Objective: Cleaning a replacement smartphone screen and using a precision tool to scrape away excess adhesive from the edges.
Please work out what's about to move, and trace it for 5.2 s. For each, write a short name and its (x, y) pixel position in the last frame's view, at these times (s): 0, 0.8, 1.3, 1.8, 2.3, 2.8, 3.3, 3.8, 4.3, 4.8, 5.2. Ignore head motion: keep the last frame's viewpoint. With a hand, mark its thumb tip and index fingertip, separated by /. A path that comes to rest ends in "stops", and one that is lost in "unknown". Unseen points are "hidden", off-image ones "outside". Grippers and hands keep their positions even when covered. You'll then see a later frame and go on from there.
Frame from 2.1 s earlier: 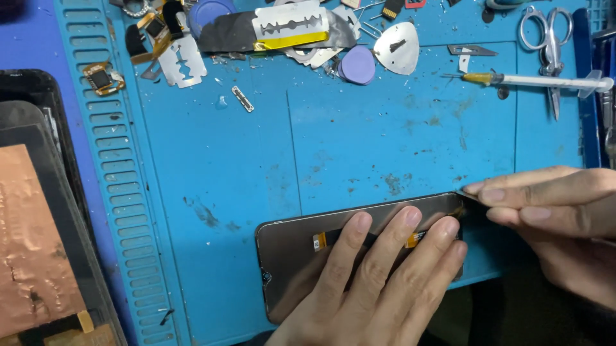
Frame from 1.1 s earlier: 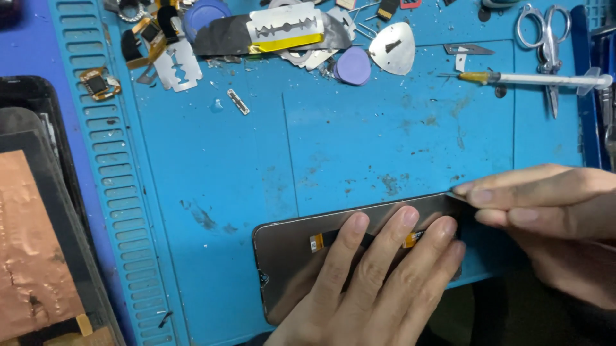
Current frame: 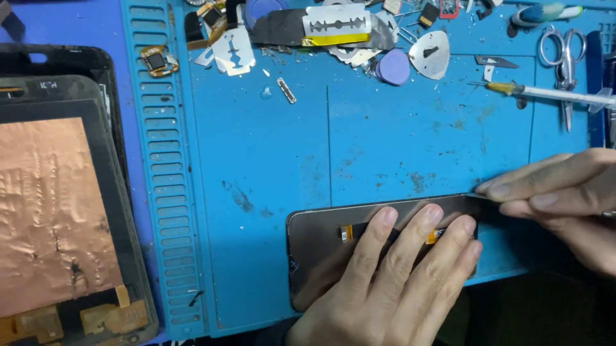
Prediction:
silver precision knife: (553, 207) (558, 211) (555, 211) (564, 215) (585, 211) (576, 224) (561, 209) (540, 209) (536, 206) (562, 198) (529, 210)
left hand: (443, 264)/(475, 241) (444, 272)/(474, 244) (443, 271)/(475, 243) (443, 273)/(476, 243) (444, 271)/(480, 242) (446, 269)/(481, 244) (445, 264)/(478, 239) (437, 261)/(473, 237) (439, 262)/(470, 236) (426, 256)/(469, 237) (432, 257)/(452, 241)
right hand: (522, 213)/(525, 211) (523, 210)/(533, 201) (523, 210)/(526, 207) (523, 214)/(536, 207) (549, 207)/(532, 209) (527, 221)/(524, 210) (521, 211)/(527, 215) (499, 210)/(519, 212) (494, 212)/(515, 202) (523, 200)/(525, 206) (482, 217)/(507, 204)

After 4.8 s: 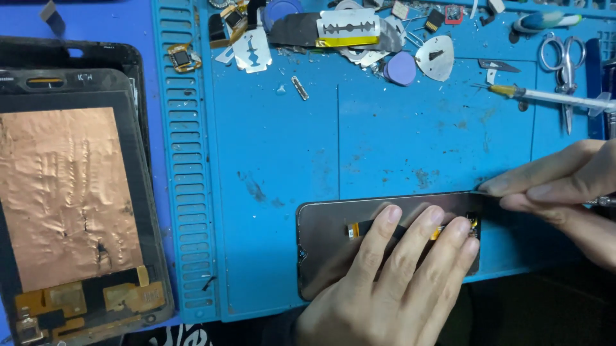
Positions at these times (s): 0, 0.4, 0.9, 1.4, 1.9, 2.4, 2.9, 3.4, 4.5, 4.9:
black smartphone screen panel: (390, 244) (392, 244) (393, 240) (390, 242) (394, 245) (392, 244) (393, 243) (391, 244) (416, 242) (412, 244)
silver precision knife: (558, 199) (526, 209) (544, 199) (530, 206) (566, 191) (507, 210) (536, 196) (524, 209) (581, 192) (571, 211)
left hand: (428, 253)/(469, 234) (433, 254)/(452, 238) (427, 253)/(452, 237) (427, 255)/(451, 235) (426, 259)/(454, 239) (433, 251)/(449, 232) (433, 256)/(451, 237) (429, 256)/(449, 236) (463, 276)/(481, 248) (453, 270)/(472, 243)
right hand: (520, 201)/(522, 208) (481, 217)/(505, 203) (497, 210)/(501, 211) (483, 210)/(501, 207) (513, 204)/(517, 191) (456, 214)/(475, 206) (479, 212)/(498, 198) (471, 222)/(488, 215) (574, 199)/(538, 200) (561, 213)/(559, 195)

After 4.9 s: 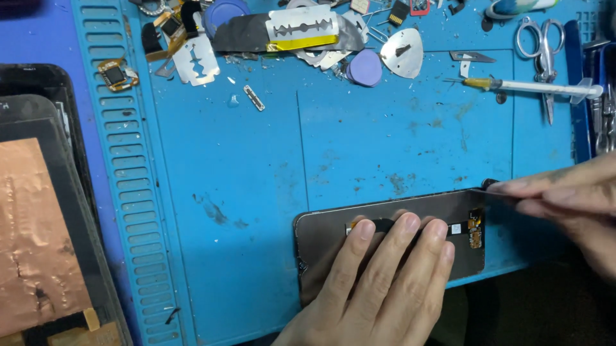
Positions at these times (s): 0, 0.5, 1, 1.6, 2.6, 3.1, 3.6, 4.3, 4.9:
silver precision knife: (556, 202) (556, 203) (550, 198) (562, 196) (516, 203) (535, 190) (515, 206) (528, 201) (526, 197)
right hand: (548, 204)/(544, 187) (550, 201)/(544, 199) (527, 196)/(529, 195) (542, 196)/(546, 188) (483, 210)/(484, 210) (495, 198)/(499, 190) (481, 211)/(494, 201) (497, 201)/(503, 201) (492, 199)/(505, 196)

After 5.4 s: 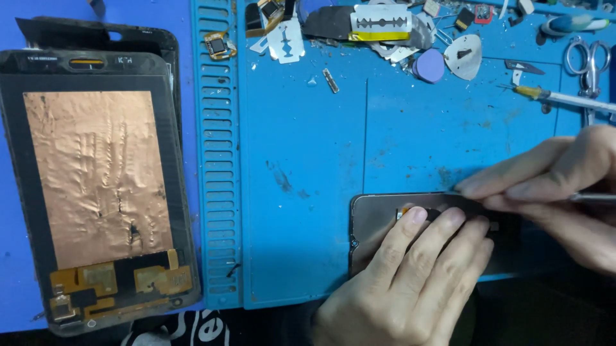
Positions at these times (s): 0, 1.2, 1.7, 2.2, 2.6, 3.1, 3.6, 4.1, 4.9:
silver precision knife: (549, 197) (529, 205) (583, 202) (528, 207) (517, 206) (493, 199) (548, 195) (545, 192) (537, 191)
left hand: (468, 257)/(485, 233) (467, 264)/(479, 238) (465, 266)/(491, 244) (471, 269)/(487, 240) (468, 275)/(485, 239) (465, 267)/(482, 238) (462, 262)/(483, 238) (464, 267)/(485, 237) (473, 268)/(486, 236)
right hand: (502, 205)/(516, 197) (483, 215)/(501, 199) (550, 203)/(554, 196) (491, 211)/(514, 199) (473, 213)/(486, 202) (452, 207)/(478, 200) (497, 204)/(512, 195) (506, 199)/(510, 196) (490, 203)/(506, 190)

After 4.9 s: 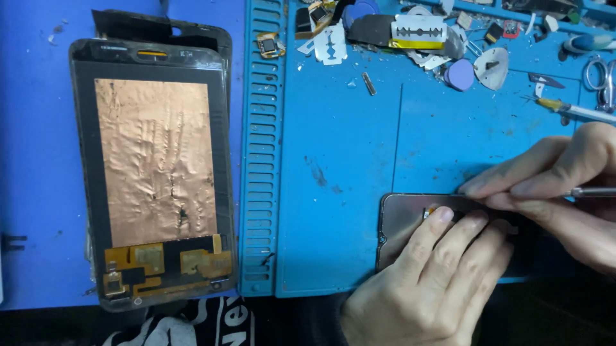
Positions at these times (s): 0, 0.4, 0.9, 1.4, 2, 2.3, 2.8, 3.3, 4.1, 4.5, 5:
black smartphone screen panel: (458, 236) (459, 237) (461, 237) (462, 236) (469, 241) (477, 241) (484, 243) stops
silver precision knife: (554, 193) (518, 202) (553, 199) (518, 201) (551, 210) (572, 207) (533, 213) (536, 221) (524, 216) (534, 214) (534, 212)
left hand: (490, 264)/(504, 235) (489, 266)/(504, 235) (485, 260)/(503, 237) (481, 267)/(491, 239) (483, 269)/(511, 243) (504, 289)/(531, 255) (469, 272)/(481, 260) (468, 270)/(481, 255) (471, 272)/(480, 256) (471, 266)/(482, 254) (469, 266)/(483, 254)
right hand: (506, 204)/(524, 191) (480, 206)/(503, 196) (502, 205)/(524, 195) (473, 210)/(494, 201) (515, 214)/(526, 205) (539, 208)/(546, 201) (492, 221)/(511, 209) (507, 219)/(501, 215) (488, 220)/(501, 206) (496, 212)/(506, 209) (493, 215)/(490, 218)

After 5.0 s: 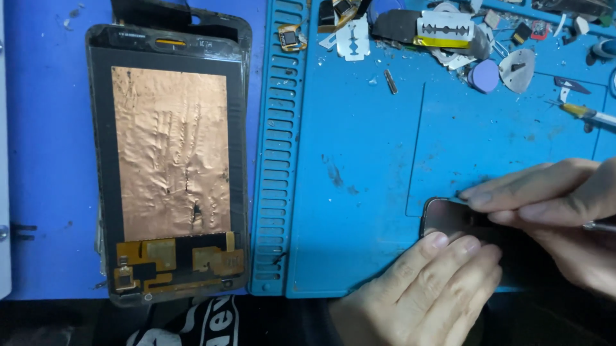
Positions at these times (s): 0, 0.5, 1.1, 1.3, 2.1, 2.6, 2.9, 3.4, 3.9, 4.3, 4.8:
silver precision knife: (552, 220) (540, 223) (550, 217) (555, 223) (541, 222) (540, 220) (542, 217) (551, 215) (539, 220) (547, 217) (546, 208)
right hand: (509, 222)/(507, 224) (499, 231)/(518, 216) (508, 221)/(519, 211) (518, 221)/(524, 216) (500, 229)/(514, 216) (493, 225)/(508, 214) (499, 217)/(510, 211) (514, 211)/(521, 210) (502, 222)/(507, 219) (514, 219)/(523, 210) (504, 206)/(510, 214)

